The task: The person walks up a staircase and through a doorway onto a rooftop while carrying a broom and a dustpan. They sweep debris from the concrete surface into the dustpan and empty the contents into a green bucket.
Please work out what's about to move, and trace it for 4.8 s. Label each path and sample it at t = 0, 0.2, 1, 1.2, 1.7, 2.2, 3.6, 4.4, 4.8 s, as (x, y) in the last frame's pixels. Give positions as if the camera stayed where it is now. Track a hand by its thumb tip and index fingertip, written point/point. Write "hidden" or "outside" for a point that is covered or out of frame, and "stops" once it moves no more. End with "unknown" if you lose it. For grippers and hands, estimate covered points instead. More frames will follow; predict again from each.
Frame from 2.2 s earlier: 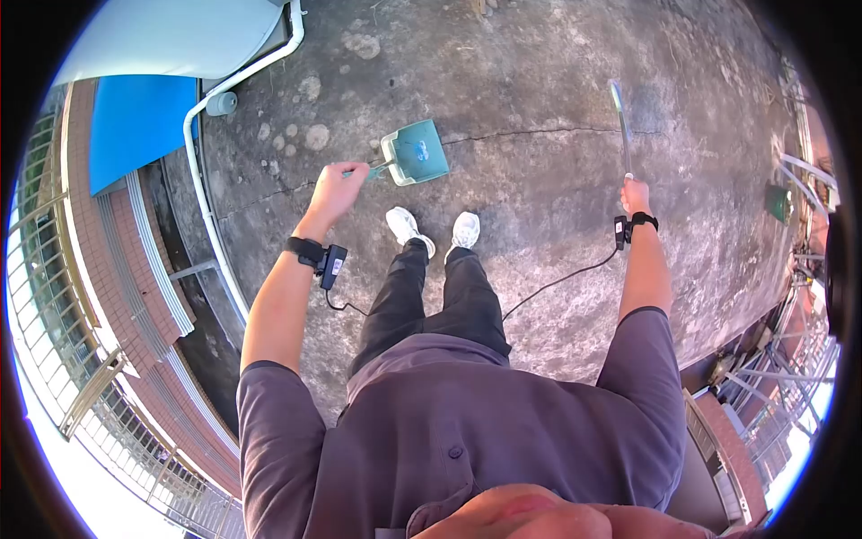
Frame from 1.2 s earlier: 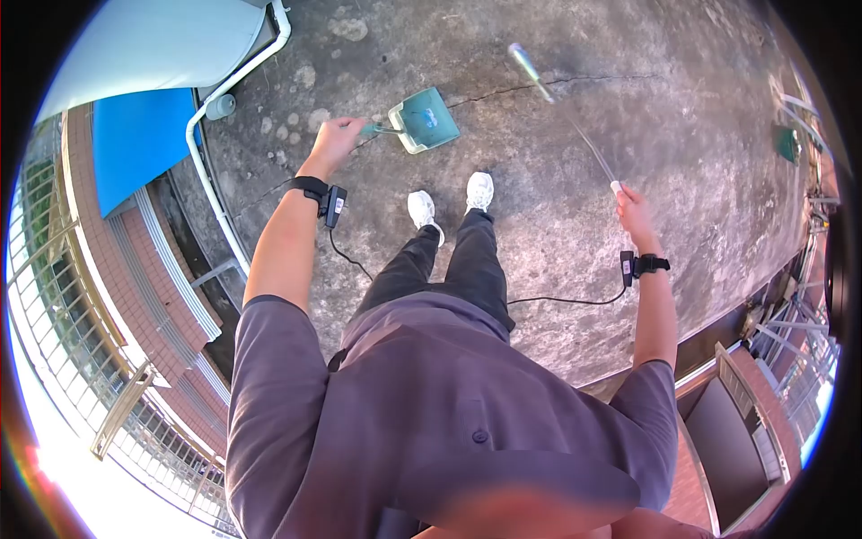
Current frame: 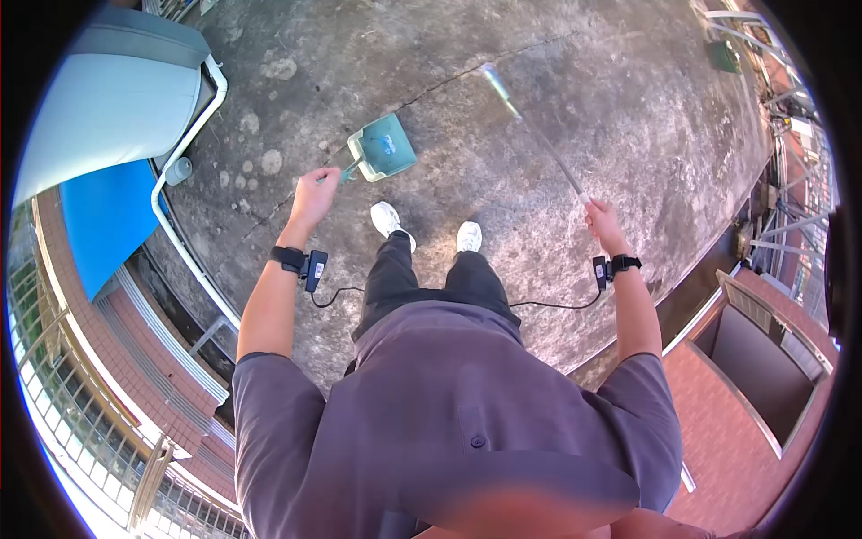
green long-handled dustpan: (381, 148) (428, 160) (450, 186) (444, 190) (459, 205) (444, 218) (516, 259) (539, 274) (536, 280)
broom with blue bristles and metal handle: (523, 123) (594, 119) (472, 192) (485, 196) (573, 152) (465, 230) (624, 201) (561, 249) (579, 247)
left hand: (337, 171)/(336, 173) (382, 183)/(376, 184) (409, 192)/(401, 193) (396, 196)/(393, 198) (415, 223)/(408, 224) (412, 226)/(407, 225) (479, 285)/(474, 278) (510, 295)/(503, 291) (510, 297)/(501, 295)
right hand: (587, 204)/(583, 205) (604, 167)/(603, 174) (522, 277)/(524, 266) (576, 273)/(569, 267) (572, 212)/(572, 210) (544, 304)/(537, 298) (639, 252)/(636, 256) (582, 318)/(583, 310) (637, 299)/(632, 298)

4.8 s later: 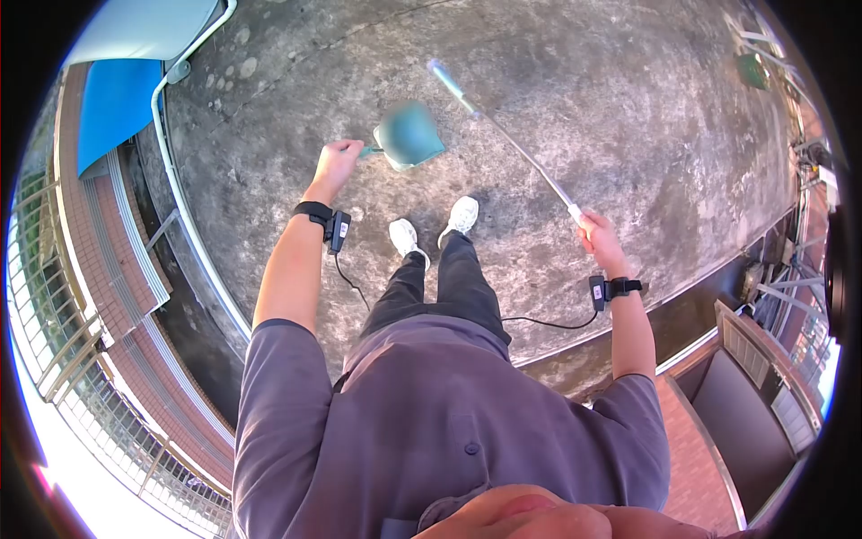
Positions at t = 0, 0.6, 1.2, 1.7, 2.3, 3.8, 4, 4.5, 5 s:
green long-handled dustpan: (408, 137) (414, 127) (406, 143) (350, 220) (311, 278) (307, 349) (306, 348) (307, 354) (342, 369)
broom with blue bristles and metal handle: (486, 120) (561, 99) (439, 154) (436, 55) (355, 206) (304, 325) (260, 264) (320, 281) (328, 289)
left hand: (360, 143)/(359, 149) (360, 147)/(363, 152) (337, 173)/(343, 178) (298, 297)/(305, 291) (300, 314)/(309, 310) (312, 371)/(320, 365) (312, 370)/(319, 364) (309, 372)/(317, 366) (336, 389)/(342, 383)
right hand: (580, 216)/(575, 217) (541, 169)/(541, 172) (568, 227)/(563, 230) (469, 109)/(472, 115) (446, 265)/(444, 251) (352, 291)/(358, 285) (303, 236)/(311, 233) (399, 297)/(398, 288) (444, 269)/(442, 265)

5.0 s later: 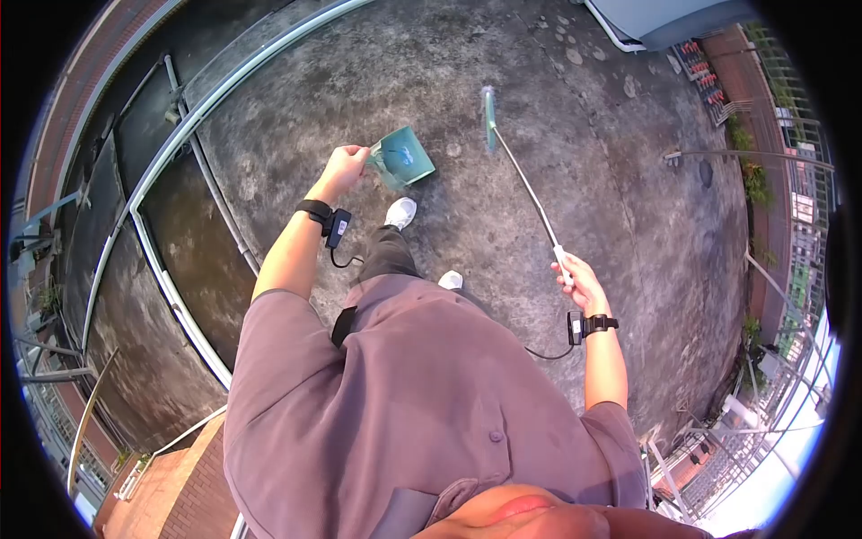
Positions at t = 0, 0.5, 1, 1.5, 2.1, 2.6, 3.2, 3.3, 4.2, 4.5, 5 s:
green long-handled dustpan: (400, 159) (425, 231) (412, 255) (404, 274) (415, 261) (401, 290) (435, 321) (454, 325) (488, 338) (485, 340) (481, 342)
broom with blue bristles and metal handle: (508, 151) (586, 179) (515, 205) (453, 258) (543, 188) (425, 279) (583, 251) (597, 239) (502, 335) (574, 252) (545, 267)
left hand: (368, 152)/(370, 159) (377, 248)/(377, 248) (377, 276)/(381, 274) (381, 279)/(385, 277) (386, 287)/(389, 285) (386, 285)/(386, 278) (416, 342)/(419, 334) (427, 348)/(429, 340) (459, 358)/(462, 353) stops
right hand: (565, 258)/(557, 255) (601, 225)/(605, 232) (515, 281)/(521, 276) (540, 340)/(537, 336) (539, 240)/(542, 240) (483, 351)/(484, 343) (591, 300)/(594, 300) (596, 281)/(598, 286) (570, 383)/(567, 377) (604, 307)/(604, 300) (549, 338)/(554, 330)

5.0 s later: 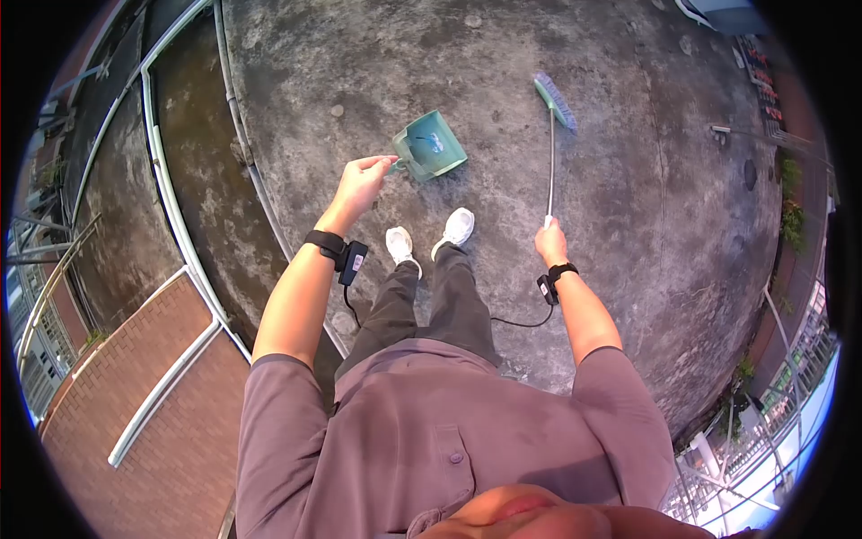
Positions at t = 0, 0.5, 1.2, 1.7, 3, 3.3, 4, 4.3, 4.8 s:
green long-handled dustpan: (428, 147) (429, 162) (442, 151) (427, 224) (459, 323) (465, 322) (482, 303) (476, 307) (459, 318)
broom with blue bristles and metal handle: (552, 128) (498, 148) (571, 125) (478, 223) (489, 297) (492, 317) (592, 233) (515, 282) (567, 263)
left hand: (389, 162)/(397, 163) (394, 167)/(401, 167) (386, 167)/(396, 165) (393, 240)/(402, 231) (427, 334)/(434, 327) (422, 331)/(430, 322) (415, 330)/(420, 321) stops
right hand: (542, 228)/(551, 222) (584, 278)/(581, 268) (563, 217)/(569, 212) (545, 345)/(543, 334) (509, 379)/(514, 365) (538, 382)/(534, 378) (571, 298)/(577, 289) (523, 371)/(529, 357) (612, 343)/(612, 331)

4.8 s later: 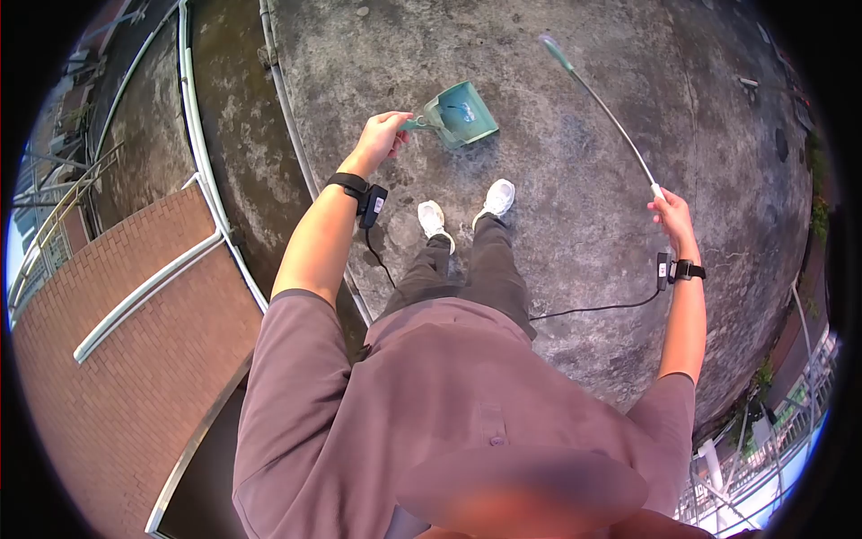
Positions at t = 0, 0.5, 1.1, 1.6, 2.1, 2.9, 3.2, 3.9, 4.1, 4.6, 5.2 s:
green long-handled dustpan: (458, 116) (462, 107) (444, 144) (474, 212) (517, 233) (534, 248) (537, 245) (521, 263) (529, 258) (526, 261) (509, 323)
broom with blue bristles and metal handle: (587, 90) (613, 95) (490, 157) (650, 186) (610, 205) (677, 225) (667, 216) (597, 249) (672, 230) (601, 229) (587, 322)
left hand: (403, 117)/(414, 117) (403, 116)/(414, 117) (413, 142)/(423, 141) (451, 242)/(455, 231) (478, 260)/(479, 252) (470, 258)/(468, 255) (472, 259)/(468, 257) (479, 259)/(475, 262) (480, 264)/(477, 266) (480, 258)/(478, 261) (476, 338)/(475, 325)
right hand: (656, 197)/(653, 187) (599, 165)/(601, 162) (539, 297)/(541, 280) (642, 250)/(639, 250) (580, 289)/(588, 279) (663, 285)/(661, 283) (638, 262)/(639, 257) (623, 347)/(627, 332) (657, 293)/(656, 289) (574, 314)/(585, 297) (572, 414)/(577, 405)

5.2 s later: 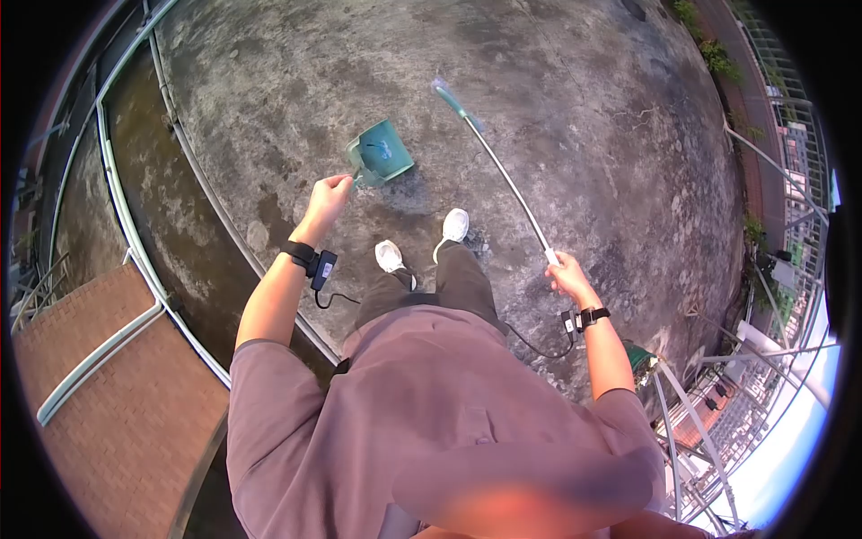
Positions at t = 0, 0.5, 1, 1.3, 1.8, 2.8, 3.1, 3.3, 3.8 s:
green long-handled dustpan: (380, 154) (462, 184) (469, 192) (461, 202) (470, 192) (470, 192) (473, 191) (463, 201) (456, 229)
broom with blue bristles and metal handle: (480, 137) (577, 122) (494, 189) (493, 192) (576, 132) (588, 125) (560, 145) (499, 196) (520, 205)
left hand: (351, 181)/(351, 180) (428, 216)/(423, 213) (438, 211)/(433, 212) (437, 215)/(433, 215) (435, 220)/(431, 221) (437, 215)/(436, 217) (436, 215)/(436, 216) (440, 214)/(439, 215) (447, 225)/(443, 225)
right hand: (547, 262)/(548, 255) (591, 170)/(595, 175) (538, 277)/(538, 267) (575, 277)/(570, 271) (582, 181)/(579, 183) (606, 182)/(605, 182) (561, 212)/(562, 207) (537, 283)/(539, 267) (574, 304)/(576, 289)

